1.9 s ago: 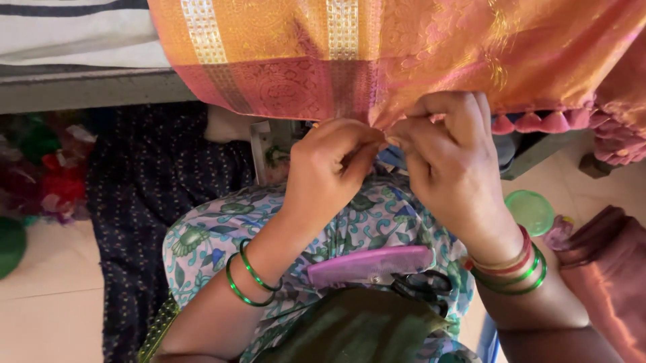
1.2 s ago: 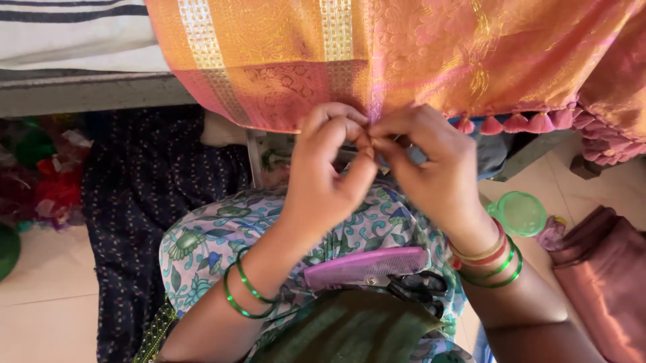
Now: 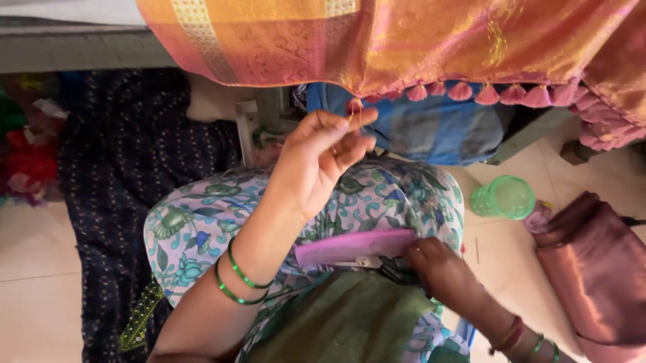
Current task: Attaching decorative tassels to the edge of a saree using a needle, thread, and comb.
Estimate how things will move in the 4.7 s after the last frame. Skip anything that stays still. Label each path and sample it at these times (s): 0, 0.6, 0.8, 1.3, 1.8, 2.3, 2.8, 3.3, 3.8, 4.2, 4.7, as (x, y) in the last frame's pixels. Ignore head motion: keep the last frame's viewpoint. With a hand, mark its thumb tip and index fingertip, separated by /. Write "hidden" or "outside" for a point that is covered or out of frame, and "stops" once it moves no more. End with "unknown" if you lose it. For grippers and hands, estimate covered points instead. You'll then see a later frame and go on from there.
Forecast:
orange and pink silk saree: (389, 42) (395, 54) (394, 57) (401, 49) (397, 45) (392, 50) (388, 50) (402, 37) (402, 37) (384, 39) (395, 38)
black-handled scissors: (384, 266) (437, 283) (447, 247) (435, 192) (477, 165) (424, 135) (413, 134) (397, 258) (382, 272) stops
pink silk thread bundle: (353, 113) (353, 126) (363, 145) (342, 159) (346, 152) (350, 146) (348, 153) (320, 154) (322, 136) (355, 159) (387, 167)
left hand: (338, 123)/(340, 128) (351, 144)/(352, 144) (343, 128)/(340, 130) (331, 125)/(329, 130) (355, 113)/(364, 111) (353, 127)/(363, 132) (350, 128)/(361, 136) (328, 128)/(338, 129) (295, 111)/(308, 112) (360, 107)/(375, 101) (389, 111)/(394, 109)
right hand: (422, 267)/(407, 248) (466, 312)/(456, 297) (467, 295)/(466, 287) (455, 248)/(464, 241) (493, 227)/(522, 196) (461, 191)/(483, 150) (479, 191)/(490, 172) (431, 274)/(425, 246) (361, 171)/(353, 160) (371, 157)/(377, 153) (394, 146)/(397, 145)

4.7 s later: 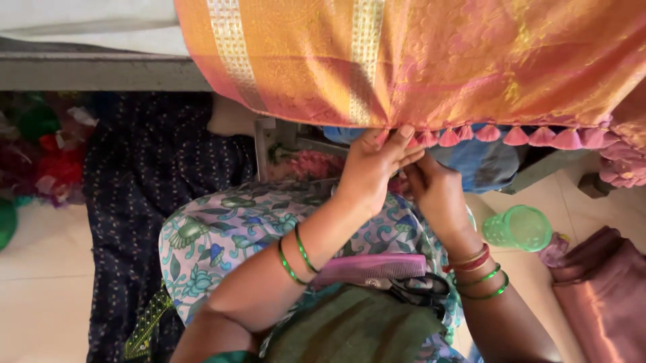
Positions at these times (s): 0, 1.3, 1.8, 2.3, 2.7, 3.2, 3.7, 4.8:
orange and pink silk saree: (419, 63) (411, 61) (427, 52) (420, 51) (420, 55) (416, 55) (409, 58) (391, 128)
pink silk thread bundle: (400, 185) hidden hidden (371, 174) (374, 173) (425, 116) (408, 143) (371, 168)
sewing needle: hidden hidden hidden (392, 144) (400, 127) (501, 72) hidden hidden
left hand: (406, 130)/(411, 128) (349, 142)/(364, 166) (371, 152)/(384, 156) (366, 148)/(383, 161) (369, 138)/(389, 133) (371, 151)/(378, 150) (360, 160)/(357, 157) (365, 143)/(366, 133)
right hand: (407, 164)/(410, 163) (369, 157)/(369, 147) (398, 151)/(398, 140) (413, 127)/(421, 125) (424, 112)/(432, 112) (544, 51)/(557, 60) (510, 101)/(520, 96) (373, 177)/(378, 169)

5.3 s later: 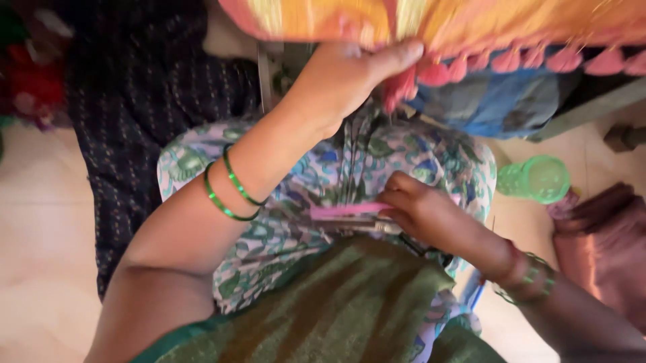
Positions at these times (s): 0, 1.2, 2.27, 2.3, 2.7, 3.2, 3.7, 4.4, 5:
orange and pink silk saree: (449, 24) outside outside outside outside outside outside outside outside
pink plastic comb: (363, 210) (478, 117) (366, 191) stops
pink silk thread bundle: (400, 89) (398, 88) (405, 83) (406, 83) (408, 80) hidden hidden (428, 87) (408, 80)
thin gold thread: hidden hidden hidden hidden hidden hidden hidden (469, 128) (460, 109)
left hand: (415, 47)/(418, 65) (414, 63)/(399, 83) (420, 63)/(417, 50) (417, 60)/(417, 48) (411, 56)/(412, 58) (416, 42)/(422, 39) (410, 69)/(406, 52) (420, 48)/(430, 55) (418, 51)/(423, 61)
right hand: (389, 213)/(380, 194) (489, 115)/(476, 94) (430, 57)/(415, 60) (429, 58)/(414, 57) (433, 50)/(418, 41) (423, 57)/(412, 53) (425, 40)/(414, 42) (585, 34)/(587, 41) (632, 1)/outside

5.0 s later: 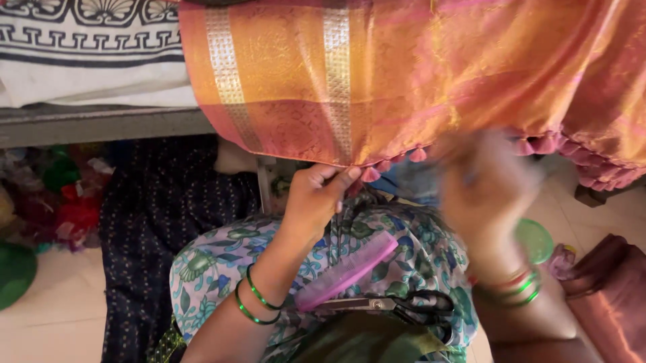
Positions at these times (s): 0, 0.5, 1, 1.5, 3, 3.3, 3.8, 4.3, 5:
orange and pink silk saree: (404, 79) (380, 93) (388, 98) (382, 102) (388, 69) (395, 70) (386, 90) (397, 78) (393, 80)
pink silk thread bundle: (354, 188) (355, 181) (357, 182) (359, 184) hidden hidden (343, 197) hidden hidden
thin gold thread: (389, 207) (380, 197) (372, 197) (364, 198) hidden hidden hidden hidden hidden
left hand: (356, 169)/(362, 173) (340, 157)/(347, 165) (355, 167)/(363, 175) (352, 163)/(360, 171) (351, 177)/(360, 172) (346, 170)/(346, 160) (348, 176)/(354, 174) (346, 176)/(346, 165) (349, 174)/(347, 167)
right hand: (453, 148)/(445, 150) (462, 212)/(451, 208) (370, 206)/(355, 179) (383, 235)/(376, 193) (345, 166)/(334, 154) (352, 147)/(348, 145) (375, 175)/(372, 166) (353, 152)/(343, 148) (375, 182)/(360, 176)

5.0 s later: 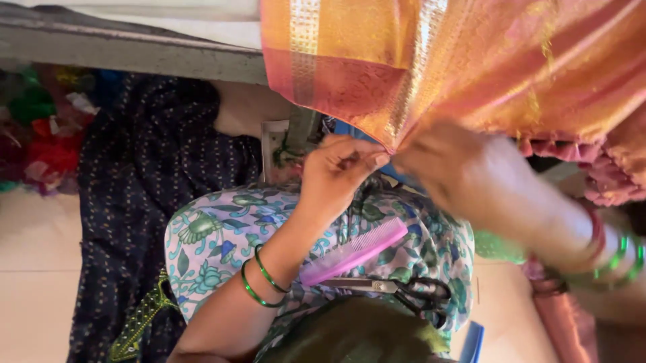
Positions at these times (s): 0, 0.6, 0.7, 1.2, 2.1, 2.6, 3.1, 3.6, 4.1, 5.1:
orange and pink silk saree: (459, 65) (453, 65) (443, 66) (437, 69) (429, 75) (430, 69) (433, 71) (427, 78) (425, 76) (418, 79)
thin gold thread: hidden (401, 130) (399, 130) (386, 132) (364, 135) hidden hidden hidden hidden (378, 154)
left hand: (383, 160)/(381, 153) (379, 152)/(375, 148) (378, 151)/(376, 148) (369, 156)/(362, 155) (354, 140)/(346, 137) (361, 140)/(358, 134) (373, 158)/(369, 156) (376, 165)/(377, 157) (368, 156)/(364, 158) (381, 184)/(368, 177)
right hand: (417, 173)/(404, 164) (396, 135)/(396, 129) (392, 144)/(394, 139) (383, 142)/(380, 146) (379, 143)/(380, 145) (383, 145)/(384, 148) (383, 141)/(385, 145) (398, 160)/(393, 152) (387, 160)/(379, 142) (395, 163)/(395, 156)

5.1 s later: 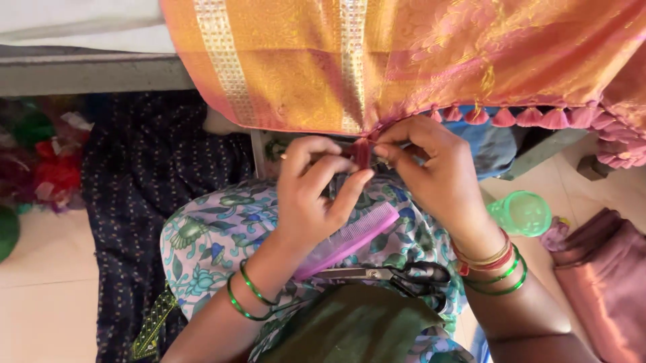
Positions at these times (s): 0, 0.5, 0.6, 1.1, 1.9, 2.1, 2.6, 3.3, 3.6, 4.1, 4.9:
orange and pink silk saree: (399, 58) (402, 56) (401, 57) (413, 54) (421, 47) (419, 46) (412, 46) (414, 51) (415, 52) (409, 52) (418, 50)
black-handled scissors: (388, 274) (388, 274) (388, 274) (388, 274) (388, 274) (388, 274) (388, 274) (388, 274) (388, 274) (388, 274) (449, 285)
pink silk thread bundle: (362, 153) (366, 154) (367, 164) (365, 152) (362, 167) (360, 163) (363, 168) (367, 173) (371, 167) (365, 139) (365, 130)
thin gold thread: (363, 144) (367, 144) (367, 144) (363, 135) (353, 115) (356, 118) (367, 132) (381, 148) (376, 147) (366, 144) (359, 138)
left hand: (369, 177)/(354, 170) (347, 144)/(354, 132) (349, 152)/(351, 143) (350, 127)/(341, 131) (354, 137)/(357, 138) (355, 141)/(351, 140) (369, 150)/(363, 148) (365, 153)/(356, 150) (356, 141)/(356, 138) (366, 159)/(364, 155) (356, 132)/(354, 136)
right hand: (382, 152)/(382, 144) (386, 147)/(388, 138) (387, 146)/(387, 137) (402, 147)/(377, 136) (373, 138)/(370, 123) (369, 148)/(361, 127) (387, 153)/(383, 142) (403, 147)/(398, 144) (404, 145)/(411, 143) (391, 222)/(386, 218) (467, 323)/(461, 310)

